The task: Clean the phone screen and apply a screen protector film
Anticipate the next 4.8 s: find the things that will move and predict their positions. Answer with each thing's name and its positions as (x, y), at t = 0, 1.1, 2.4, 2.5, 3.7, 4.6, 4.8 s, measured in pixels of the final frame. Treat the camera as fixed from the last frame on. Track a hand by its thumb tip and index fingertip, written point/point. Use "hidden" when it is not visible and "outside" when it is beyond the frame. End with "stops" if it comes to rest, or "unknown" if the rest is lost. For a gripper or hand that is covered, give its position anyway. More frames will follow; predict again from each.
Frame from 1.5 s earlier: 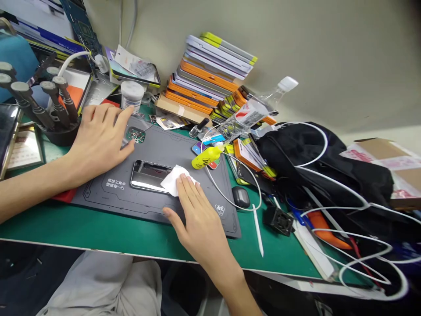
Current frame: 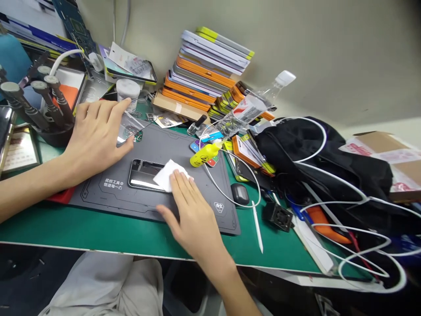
white cleaning wipe: (169, 176) (232, 195) stops
clear screen protector: (130, 126) (165, 167) (163, 174) (165, 174) (166, 176) (163, 178) (162, 177)
left hand: (134, 133)/(128, 101) (144, 176)/(170, 145) (145, 154)/(146, 153) (145, 154)/(145, 154) (144, 155)/(145, 159) (136, 190)/(139, 163) (136, 191)/(138, 163)
right hand: (158, 204)/(168, 172) (179, 195)/(206, 148) (176, 194)/(188, 161) (175, 195)/(188, 161) (177, 192)/(182, 167) (175, 193)/(179, 167) (174, 192)/(178, 167)

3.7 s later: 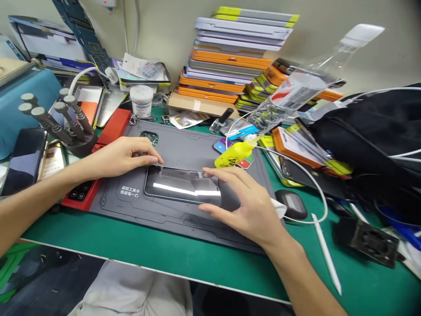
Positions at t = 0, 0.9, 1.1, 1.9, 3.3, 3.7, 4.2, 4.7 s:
left hand: (158, 161)/(160, 164) (152, 198)/(155, 168) (152, 198)/(154, 168) (152, 197)/(151, 169) (150, 193)/(150, 165) (150, 192)/(150, 164) (151, 192)/(150, 165) (153, 194)/(150, 163)

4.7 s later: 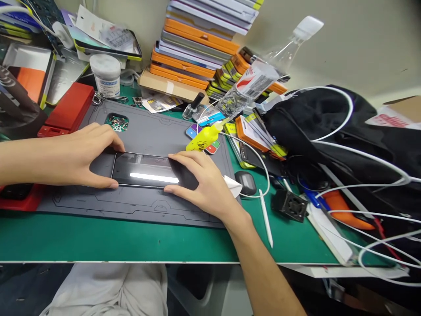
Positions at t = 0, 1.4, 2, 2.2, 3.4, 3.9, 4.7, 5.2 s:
white cleaning wipe: (233, 186) (233, 186) (233, 186) (233, 186) (233, 186) (233, 186) (233, 186) (215, 184)
right hand: (162, 188)/(166, 158) (162, 188)/(169, 158) (163, 189)/(168, 158) (163, 189)/(168, 158) (164, 189)/(168, 159) (164, 190)/(168, 158) (172, 187)/(167, 158) (219, 190)/(218, 178)

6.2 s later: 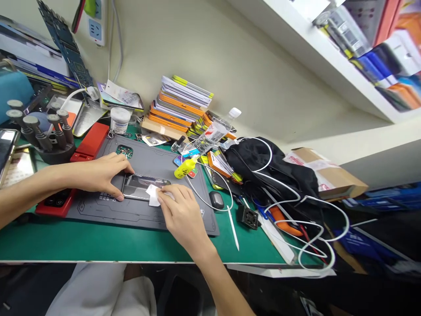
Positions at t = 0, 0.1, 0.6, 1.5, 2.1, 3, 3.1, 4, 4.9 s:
white cleaning wipe: (154, 195) (158, 195) (164, 195) (165, 195) (156, 184) (133, 179) (150, 180) (147, 183) (166, 195)
left hand: (124, 199)/(129, 175) (124, 199)/(129, 176) (124, 197)/(130, 175) (128, 193)/(128, 173) (129, 192)/(128, 172) (130, 197)/(129, 175) stops
right hand: (161, 195)/(154, 192) (167, 197)/(159, 193) (171, 196)/(165, 193) (166, 199)/(162, 187) (156, 191)/(157, 186) (137, 185)/(139, 182) (152, 186)/(150, 182) (155, 188)/(151, 181) (173, 203)/(162, 189)

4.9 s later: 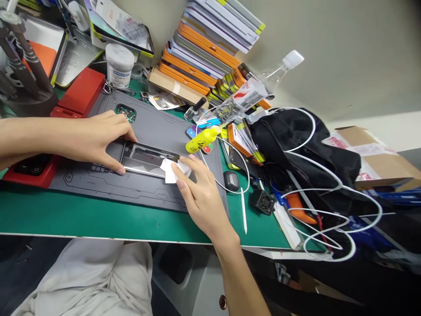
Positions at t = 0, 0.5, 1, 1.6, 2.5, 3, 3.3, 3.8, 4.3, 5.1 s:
white cleaning wipe: (170, 170) (141, 176) (169, 182) (177, 181) (174, 165) (172, 161) (172, 172) (151, 175) (203, 173) (205, 169)
left hand: (127, 174)/(133, 144) (122, 167)/(134, 145) (123, 163)/(134, 146) (122, 151)/(132, 147) (129, 152)/(131, 147) (129, 145)/(132, 146) (129, 147)/(132, 147) (133, 158)/(131, 146) (137, 169)/(143, 146) (130, 163)/(146, 157)
right hand: (178, 180)/(166, 163) (150, 187)/(138, 170) (177, 191)/(164, 175) (183, 190)/(169, 176) (182, 175)/(171, 160) (178, 167)/(168, 155) (180, 184)/(169, 165) (162, 183)/(153, 169) (211, 171)/(202, 157) (181, 174)/(170, 161)

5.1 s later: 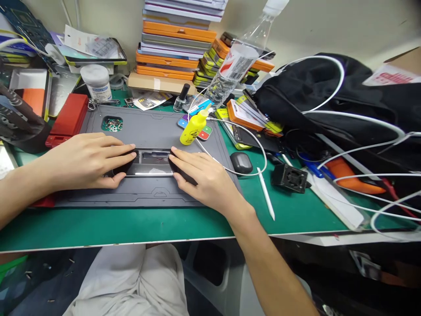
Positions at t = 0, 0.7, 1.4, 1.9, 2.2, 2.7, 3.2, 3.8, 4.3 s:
white cleaning wipe: (203, 161) (204, 158) (204, 158) (204, 158) (204, 158) (203, 168) (200, 161) (165, 167) (163, 151)
clear screen protector: (150, 162) (151, 162) (151, 163) (149, 160) (145, 159) (140, 156) (108, 114) (107, 107) (106, 107)
left hand: (123, 172)/(139, 162) (122, 168)/(137, 161) (121, 169)/(137, 163) (120, 171)/(138, 160) (126, 172)/(134, 155) (124, 156)/(127, 143) (94, 105)/(114, 106) (100, 109)/(109, 106) (102, 108)/(111, 108)
right hand: (175, 171)/(164, 161) (177, 169)/(166, 164) (177, 169)/(168, 164) (176, 169)/(164, 162) (178, 165)/(166, 160) (196, 152)/(181, 144) (197, 157)/(198, 154) (174, 173)/(164, 161) (157, 170)/(156, 152)

